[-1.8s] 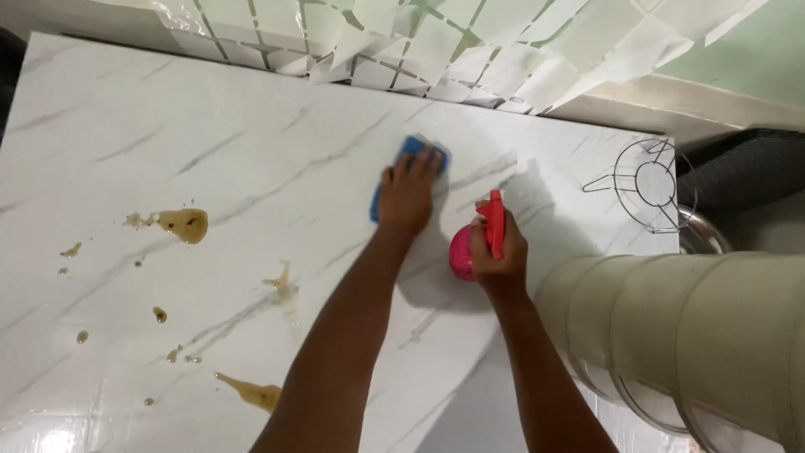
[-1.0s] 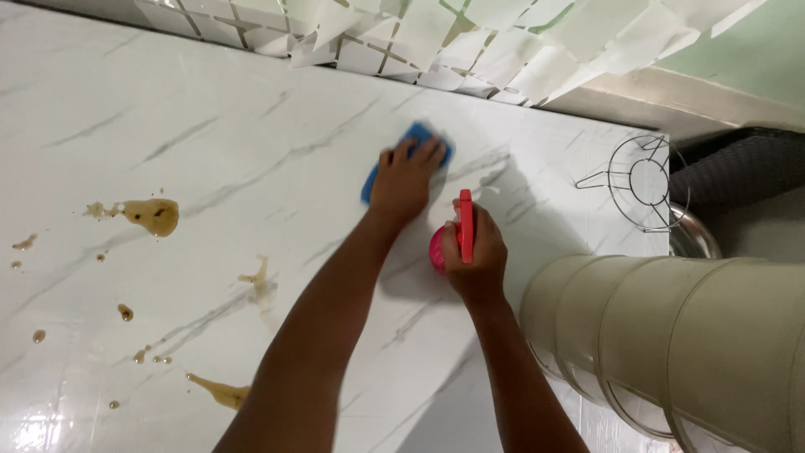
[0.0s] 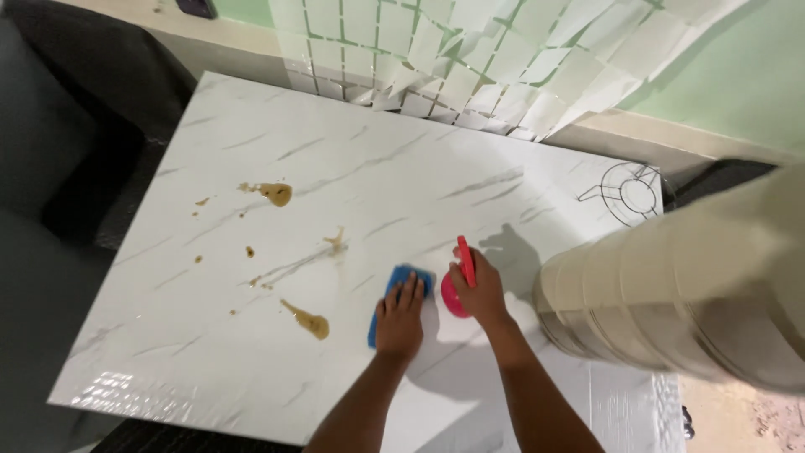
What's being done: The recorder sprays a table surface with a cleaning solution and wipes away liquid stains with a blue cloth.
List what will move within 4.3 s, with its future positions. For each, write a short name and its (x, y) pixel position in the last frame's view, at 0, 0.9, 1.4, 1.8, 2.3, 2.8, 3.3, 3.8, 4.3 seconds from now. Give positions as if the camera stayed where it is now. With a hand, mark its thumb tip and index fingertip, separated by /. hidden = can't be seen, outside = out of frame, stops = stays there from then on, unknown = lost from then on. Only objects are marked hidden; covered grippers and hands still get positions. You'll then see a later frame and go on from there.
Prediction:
blue cloth: (399, 303) (383, 411) (430, 388) (419, 378) (439, 402) (385, 429) (276, 429) (406, 432) (264, 451)
pink spray bottle with red trigger: (460, 284) (479, 423) (511, 407) (495, 402) (492, 415) (480, 449) outside outside (368, 452)
left hand: (412, 312)/(416, 280) (398, 420)/(408, 380) (442, 408)/(458, 367) (435, 386)/(444, 353) (473, 416)/(475, 384) (397, 444)/(408, 400) (296, 446)/(313, 400) (421, 445)/(430, 403) (268, 452)/(261, 422)
right hand: (454, 265)/(460, 249) (472, 391)/(471, 370) (502, 378)/(498, 358) (482, 374)/(479, 356) (473, 387)/(473, 370) (453, 423)/(456, 402) (432, 434)/(435, 417) (436, 429)/(442, 408) (338, 423)/(347, 416)

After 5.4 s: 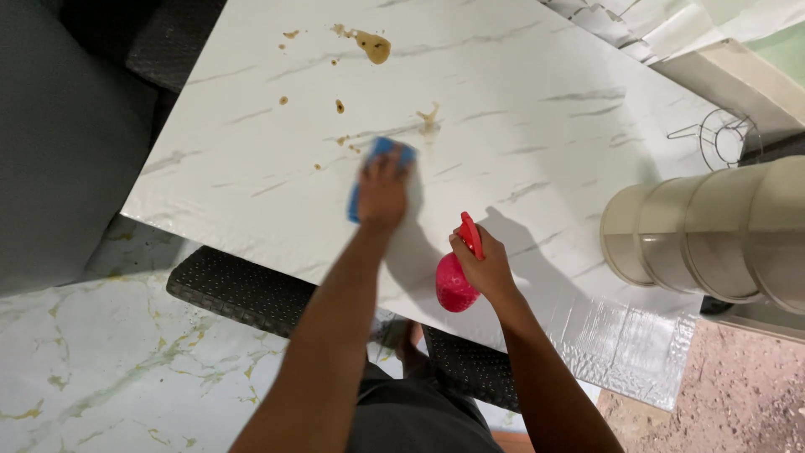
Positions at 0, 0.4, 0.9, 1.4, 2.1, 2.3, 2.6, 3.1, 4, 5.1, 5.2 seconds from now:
blue cloth: (380, 179) (323, 215) (330, 198) (266, 180) (280, 188) (350, 227) (436, 256) (225, 163) (330, 218) (517, 294) (511, 274)
pink spray bottle with red trigger: (459, 269) (452, 271) (425, 250) (422, 249) (439, 257) (463, 275) (494, 279) (419, 260) (509, 329) (568, 375) (567, 372)
left hand: (400, 183)/(409, 162) (338, 214)/(344, 189) (350, 208)/(366, 186) (285, 174)/(284, 148) (302, 193)/(310, 165) (360, 227)/(369, 197) (450, 269)/(465, 250) (249, 162)/(254, 132) (342, 218)/(353, 198) (534, 314)/(554, 298) (527, 288)/(542, 270)
right hand: (455, 236)/(457, 234) (443, 238)/(444, 237) (413, 218)/(416, 218) (411, 218)/(413, 217) (434, 224)/(436, 226) (462, 243)/(464, 242) (495, 248)/(497, 246) (419, 229)/(424, 229) (496, 293)/(501, 292) (560, 337)/(569, 343) (558, 334)/(567, 339)

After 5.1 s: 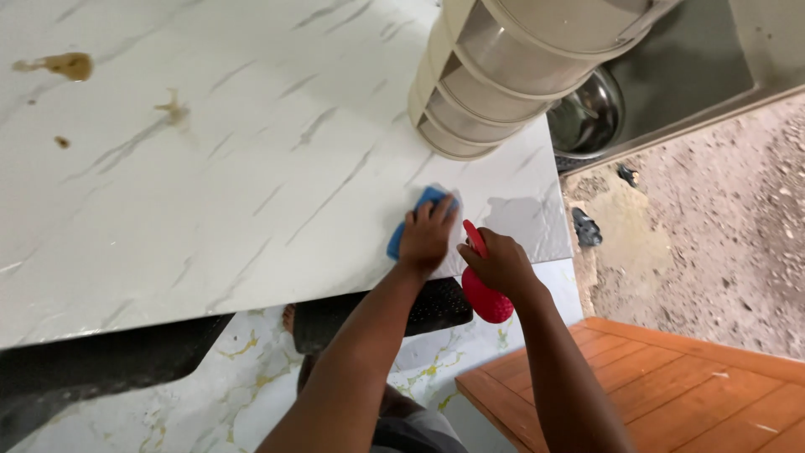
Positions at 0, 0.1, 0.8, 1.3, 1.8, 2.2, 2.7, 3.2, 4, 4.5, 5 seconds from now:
blue cloth: (420, 223) (407, 207) (152, 266) (314, 226) (125, 277) (127, 291) (149, 291) (155, 283) (149, 286) (300, 154) (155, 215)
pink spray bottle with red trigger: (484, 279) (479, 278) (341, 258) (375, 236) (299, 216) (258, 217) (253, 225) (247, 232) (265, 232) (356, 196) (295, 208)
left hand: (444, 234)/(456, 210) (427, 213)/(434, 188) (173, 254)/(154, 225) (335, 226)/(339, 207) (138, 260)/(122, 235) (138, 272)/(118, 249) (164, 272)/(141, 249) (170, 265)/(148, 241) (164, 267)/(143, 242) (324, 153)/(327, 130) (175, 202)/(159, 176)
right hand: (461, 248)/(476, 247) (456, 246)/(471, 245) (305, 235)/(322, 229) (343, 206)/(357, 203) (258, 195)/(275, 193) (214, 202)/(231, 202) (208, 206)/(225, 208) (206, 214)/(224, 215) (227, 209)/(243, 208) (345, 163)/(350, 162) (275, 179)/(280, 178)

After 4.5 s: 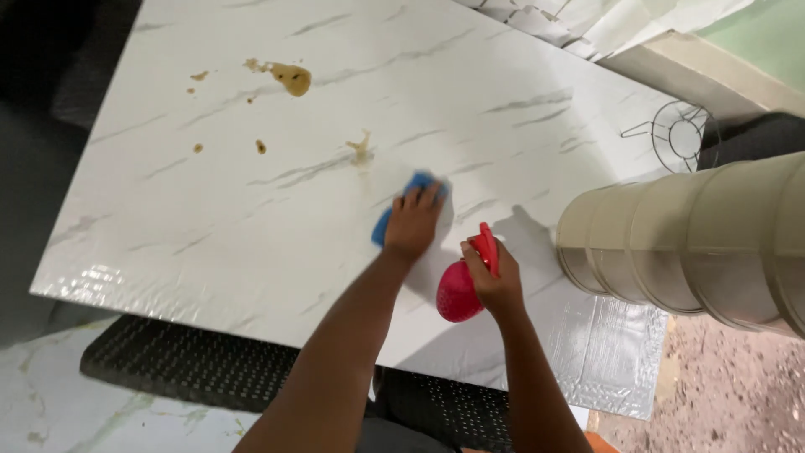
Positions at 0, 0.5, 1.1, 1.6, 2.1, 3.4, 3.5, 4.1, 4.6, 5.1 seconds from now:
blue cloth: (407, 210) (266, 225) (398, 195) (212, 279) (363, 226) (273, 204) (232, 202) (263, 233) (264, 195) (258, 212)
pink spray bottle with red trigger: (464, 281) (402, 271) (442, 277) (365, 298) (399, 295) (367, 293) (360, 294) (327, 276) (323, 256) (320, 224)
left hand: (431, 217)/(440, 197) (287, 219)/(283, 191) (419, 200)/(425, 181) (235, 273)/(235, 243) (385, 233)/(395, 213) (293, 206)/(296, 183) (250, 203)/(259, 176) (286, 239)/(301, 217) (285, 201)/(296, 175) (277, 212)/(292, 193)
right hand: (467, 248)/(467, 246) (395, 238)/(397, 236) (440, 247)/(442, 242) (354, 268)/(358, 264) (394, 264)/(400, 259) (367, 262)/(373, 256) (360, 262)/(366, 256) (325, 243)/(332, 237) (321, 228)/(326, 221) (314, 190)/(320, 192)

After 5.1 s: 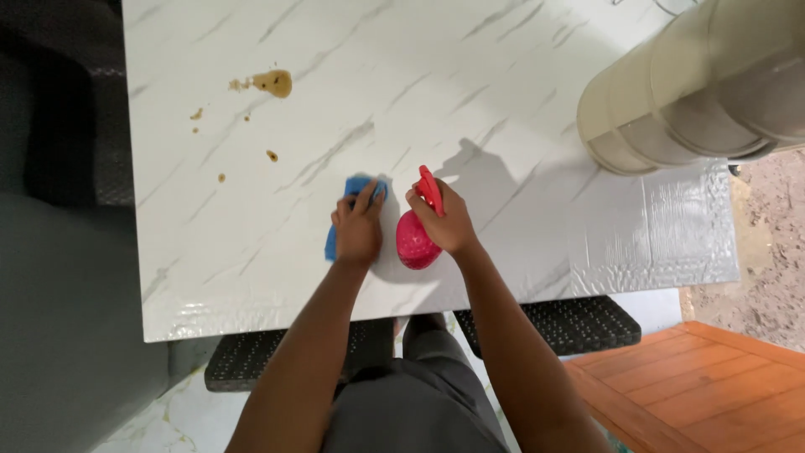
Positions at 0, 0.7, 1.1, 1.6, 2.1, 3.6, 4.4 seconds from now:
blue cloth: (355, 216) (344, 146) (312, 250) (392, 218) (292, 237) (366, 239) (244, 295)
pink spray bottle with red trigger: (420, 226) (425, 205) (400, 212) (455, 227) (383, 252) (434, 230) (363, 254)
left hand: (373, 215)/(383, 192) (364, 146)/(374, 124) (333, 251)/(339, 232) (415, 223)/(424, 204) (316, 232)/(317, 206) (383, 228)/(378, 211) (261, 282)/(253, 255)
right hand: (411, 194)/(415, 192) (414, 171)/(417, 175) (376, 180)/(384, 183) (445, 188)/(448, 193) (363, 219)/(370, 216) (418, 205)/(421, 196) (339, 227)/(347, 223)

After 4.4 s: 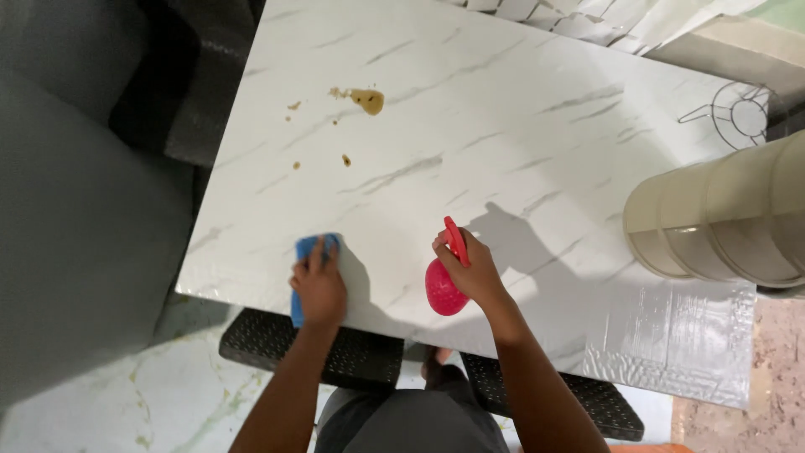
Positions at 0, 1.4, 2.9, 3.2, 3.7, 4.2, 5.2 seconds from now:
blue cloth: (314, 277) (389, 180) (396, 141) (366, 139) (394, 178) (348, 192) (434, 215)
pink spray bottle with red trigger: (448, 274) (467, 179) (459, 184) (458, 198) (450, 208) (454, 230) (511, 228)
left hand: (332, 270)/(335, 244) (408, 185)/(420, 167) (419, 144)/(424, 120) (383, 135)/(383, 107) (418, 178)/(424, 159) (364, 192)/(375, 170) (438, 194)/(438, 174)
right hand: (436, 243)/(439, 242) (457, 142)/(459, 155) (451, 150)/(454, 158) (449, 166)/(452, 172) (436, 176)/(443, 181) (439, 198)/(445, 202) (509, 211)/(527, 194)

